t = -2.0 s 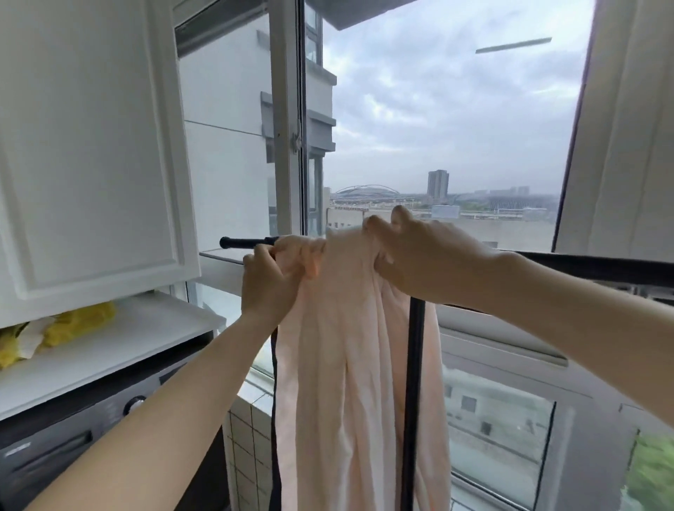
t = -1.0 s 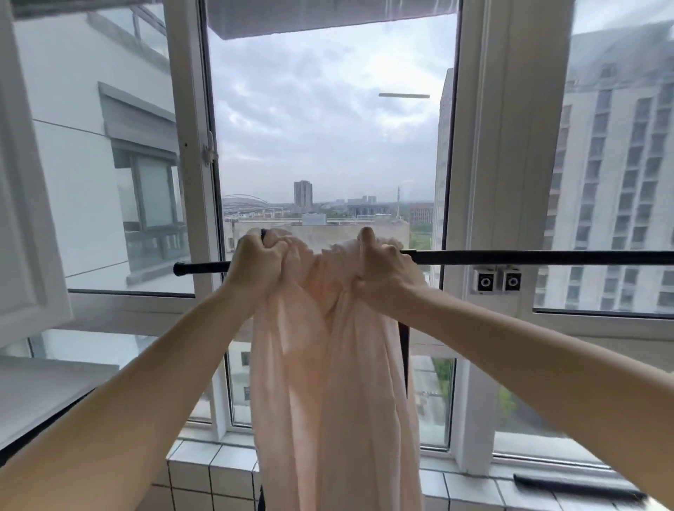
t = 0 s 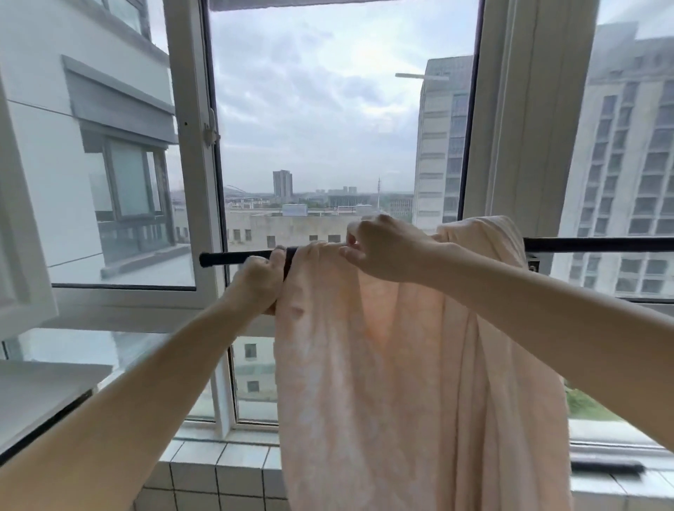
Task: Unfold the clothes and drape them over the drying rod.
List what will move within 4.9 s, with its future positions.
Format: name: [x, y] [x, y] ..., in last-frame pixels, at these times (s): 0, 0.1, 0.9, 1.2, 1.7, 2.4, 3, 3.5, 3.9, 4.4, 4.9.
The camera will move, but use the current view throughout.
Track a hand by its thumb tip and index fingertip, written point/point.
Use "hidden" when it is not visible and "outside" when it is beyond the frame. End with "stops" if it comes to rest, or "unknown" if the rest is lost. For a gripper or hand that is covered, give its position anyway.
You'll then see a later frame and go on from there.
peach cloth with navy trim: [416, 374] [414, 377] [329, 377] [328, 380] [327, 395] [348, 420] [367, 409] [289, 384] [275, 373] [258, 370] [255, 374]
left hand: [284, 242]/[294, 283] [287, 242]/[299, 284] [218, 230]/[213, 251] [225, 262]/[219, 278] [226, 289]/[212, 298] [252, 342]/[258, 340] [299, 298]/[297, 292] [304, 307]/[299, 322] [285, 267]/[287, 275] [264, 344]/[262, 353] [268, 304]/[253, 316]
right hand: [339, 248]/[357, 250] [316, 243]/[341, 251] [253, 211]/[263, 222] [270, 238]/[278, 252] [259, 245]/[272, 247] [248, 291]/[254, 313] [289, 310]/[297, 313] [258, 258]/[269, 249] [296, 254]/[292, 250] [282, 289]/[269, 288] [277, 266]/[274, 244]

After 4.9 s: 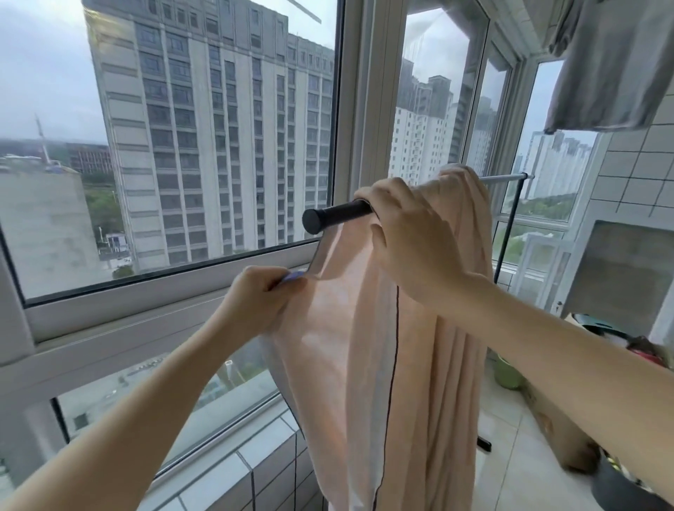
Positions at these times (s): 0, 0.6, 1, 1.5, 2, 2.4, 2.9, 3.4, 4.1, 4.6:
peach cloth with navy trim: [395, 348] [412, 343] [404, 324] [408, 343] [407, 357] [401, 354] [409, 354] [407, 356] [403, 358] [400, 351]
left hand: [302, 280]/[284, 305] [318, 473]/[307, 491] outside [228, 503]/[237, 501] [264, 483]/[264, 484] outside [321, 451]/[312, 476] [318, 445]/[308, 476] [312, 472]/[302, 502] [311, 465]/[308, 487]
right hand: [377, 220]/[358, 194] [320, 402]/[342, 413] [299, 460]/[308, 489] [288, 490]/[286, 508] outside outside [364, 433]/[364, 455] outside [336, 490]/outside [343, 483]/[343, 481]

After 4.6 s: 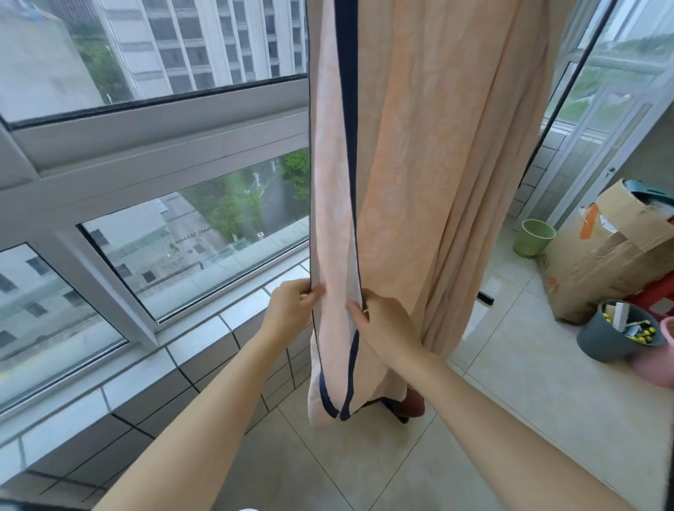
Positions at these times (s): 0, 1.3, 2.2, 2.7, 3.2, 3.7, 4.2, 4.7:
peach cloth with navy trim: [416, 184] [518, 111] [491, 76] [491, 62] [492, 51] [499, 60] [493, 60] [494, 55]
left hand: [319, 286]/[318, 302] outside outside outside outside outside outside outside
right hand: [347, 298]/[348, 298] outside outside outside outside outside outside outside

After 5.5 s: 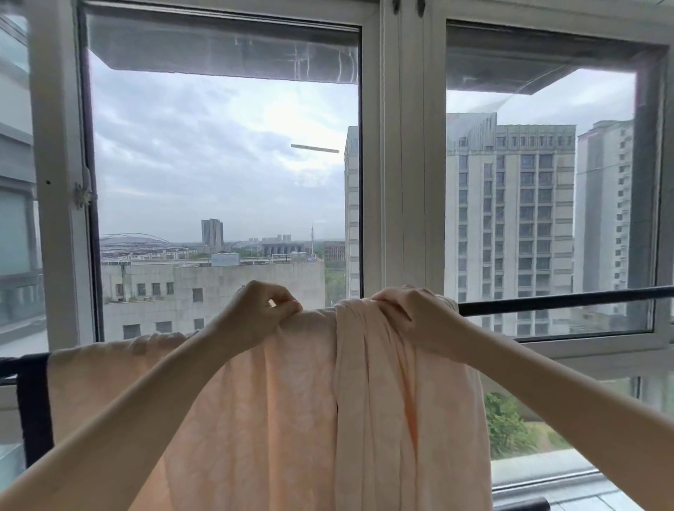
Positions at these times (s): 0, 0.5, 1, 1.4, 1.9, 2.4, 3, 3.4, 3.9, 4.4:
peach cloth with navy trim: [290, 411] [299, 411] [302, 420] [302, 422] [308, 423] [311, 418] [327, 424] [326, 424] [314, 427] [355, 418]
left hand: [297, 303]/[302, 311] [317, 308]/[305, 321] [341, 310]/[339, 310] [332, 293]/[333, 298] [339, 293]/[340, 299] [301, 280]/[301, 286] [391, 306]/[382, 307] [371, 300]/[365, 303] [319, 316]/[315, 316] [345, 311]/[346, 306]
right hand: [379, 301]/[367, 305] [460, 286]/[446, 298] [389, 305]/[390, 307] [437, 284]/[425, 287] [388, 299]/[386, 300] [459, 285]/[446, 290] [440, 299]/[435, 306] [464, 291]/[460, 293] [387, 297]/[383, 304] [443, 308]/[444, 296]

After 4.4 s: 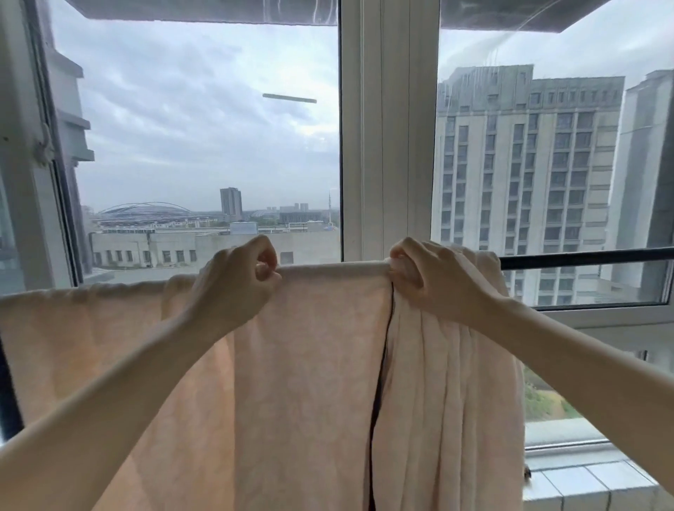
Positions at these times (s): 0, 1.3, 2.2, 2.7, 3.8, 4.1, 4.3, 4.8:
peach cloth with navy trim: [279, 385] [313, 382] [332, 374] [331, 374] [338, 376] [345, 377] [332, 378] [339, 376]
left hand: [279, 273]/[278, 267] [346, 257]/[342, 265] [343, 258]/[348, 261] [357, 260]/[355, 266] [380, 254]/[379, 262] [383, 251]/[380, 261] [374, 251]/[374, 261] [381, 252]/[381, 261]
right hand: [391, 270]/[395, 257] [400, 250]/[403, 258] [449, 242]/[451, 240] [420, 249]/[418, 259] [443, 254]/[433, 253] [395, 298]/[412, 274] [391, 308]/[395, 281] [449, 227]/[451, 233]

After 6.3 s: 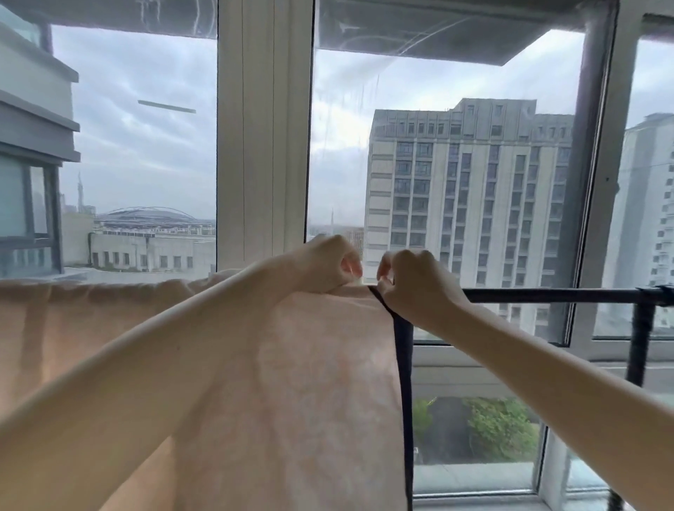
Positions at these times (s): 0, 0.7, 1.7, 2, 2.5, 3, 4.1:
peach cloth with navy trim: [221, 395] [80, 421] [129, 408] [157, 411] [149, 420] [160, 419] [140, 424]
left hand: [351, 275]/[359, 277] [145, 292]/[176, 291] [195, 285]/[206, 287] [195, 280]/[195, 286] [172, 273]/[167, 278] [192, 291]/[206, 289] [188, 273]/[185, 283]
right hand: [388, 274]/[382, 278] [268, 276]/[276, 292] [312, 273]/[311, 282] [379, 265]/[382, 280] [320, 271]/[322, 278] [259, 286]/[275, 290] [282, 274]/[289, 281]

